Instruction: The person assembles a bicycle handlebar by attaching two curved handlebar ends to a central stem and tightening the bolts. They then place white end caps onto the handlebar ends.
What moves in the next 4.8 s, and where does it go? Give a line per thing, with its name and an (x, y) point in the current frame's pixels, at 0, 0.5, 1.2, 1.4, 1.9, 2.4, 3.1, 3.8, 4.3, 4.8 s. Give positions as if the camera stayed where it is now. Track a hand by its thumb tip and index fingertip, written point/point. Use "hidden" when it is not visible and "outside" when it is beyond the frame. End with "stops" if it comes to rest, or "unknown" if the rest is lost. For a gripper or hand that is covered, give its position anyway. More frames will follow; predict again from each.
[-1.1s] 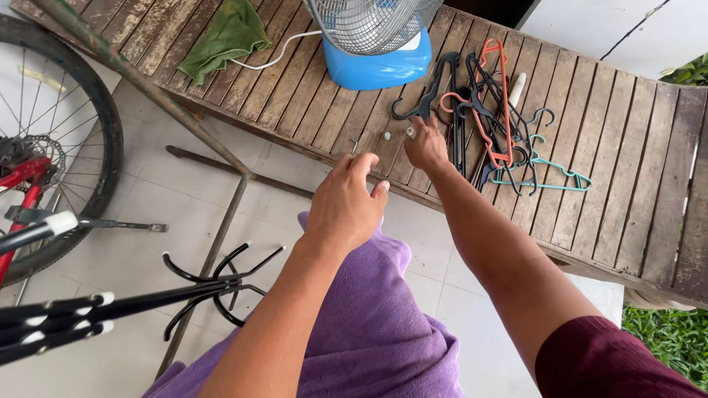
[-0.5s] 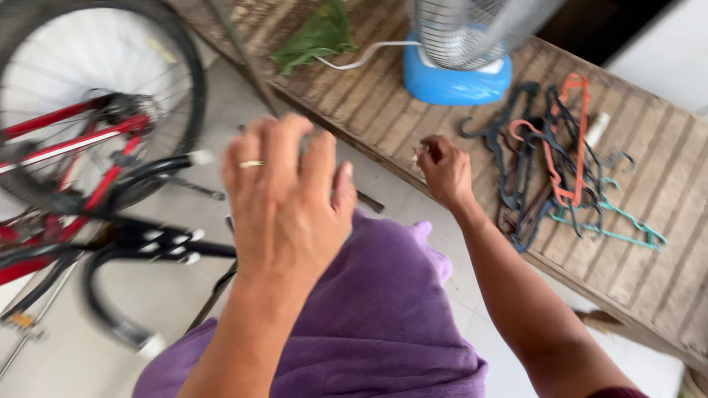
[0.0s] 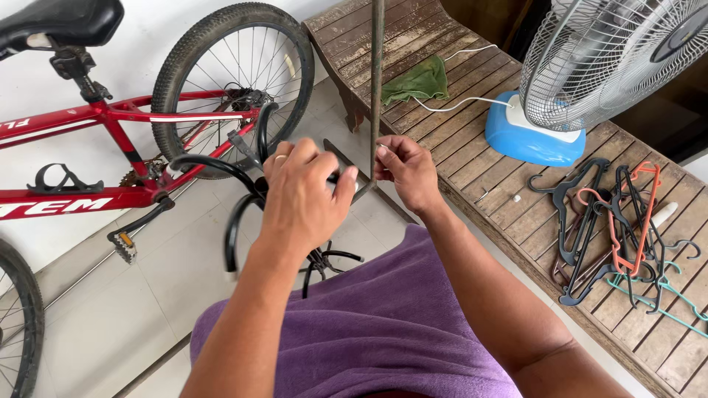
black metal pole stand with curved hooks: (301, 234) (288, 246) (282, 235) (282, 235) (289, 235) (292, 231) (335, 204) (335, 204) (288, 223) (260, 193)
small white end cap: (379, 147) (334, 133) (330, 132) (329, 131) (326, 130) hidden hidden (261, 121) (315, 112) hidden
small white end cap: (517, 198) (517, 198) (517, 198) (517, 198) (517, 198) (517, 198) (499, 188) (481, 178) (355, 206) (377, 209)
left hand: (354, 171)/(333, 180) (311, 187)/(302, 182) (295, 125)/(288, 133) (297, 123)/(290, 133) (308, 126)/(297, 136) (305, 122)/(295, 110) (525, 215)/(515, 181) (391, 240)/(389, 229) (309, 238)/(300, 228) (283, 141)/(271, 141)
right hand: (382, 149)/(376, 144) (340, 125)/(329, 131) (315, 110)/(299, 119) (315, 107)/(300, 126) (336, 93)/(298, 127) (323, 70)/(270, 69) (495, 192)/(498, 188) (476, 180)/(482, 176) (355, 211)/(357, 202) (379, 213)/(379, 205)

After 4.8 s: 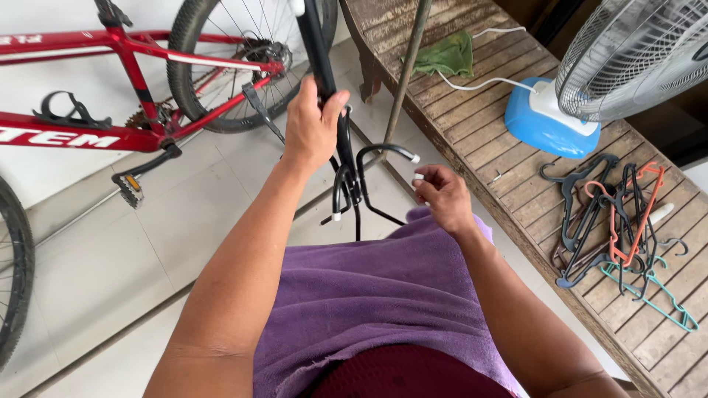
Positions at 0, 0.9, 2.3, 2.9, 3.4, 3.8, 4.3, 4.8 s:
black metal pole stand with curved hooks: (341, 130) (396, 86) (329, 73) (331, 82) (376, 86) (363, 93) (388, 140) (357, 158)
small white end cap: (418, 177) (458, 155) hidden hidden hidden hidden hidden hidden
left hand: (344, 94)/(331, 93) outside/(371, 2) (330, 40)/(341, 79) (331, 47)/(338, 76) outside/(362, 14) (378, 91)/(372, 93) (394, 157)/(389, 151) (369, 172)/(361, 171)
right hand: (417, 182)/(417, 175) (451, 148)/(441, 147) (470, 93)/(458, 103) (459, 81)/(454, 115) (431, 10)/(423, 48) (406, 75)/(393, 79) (387, 151)/(392, 137) (376, 189)/(375, 168)

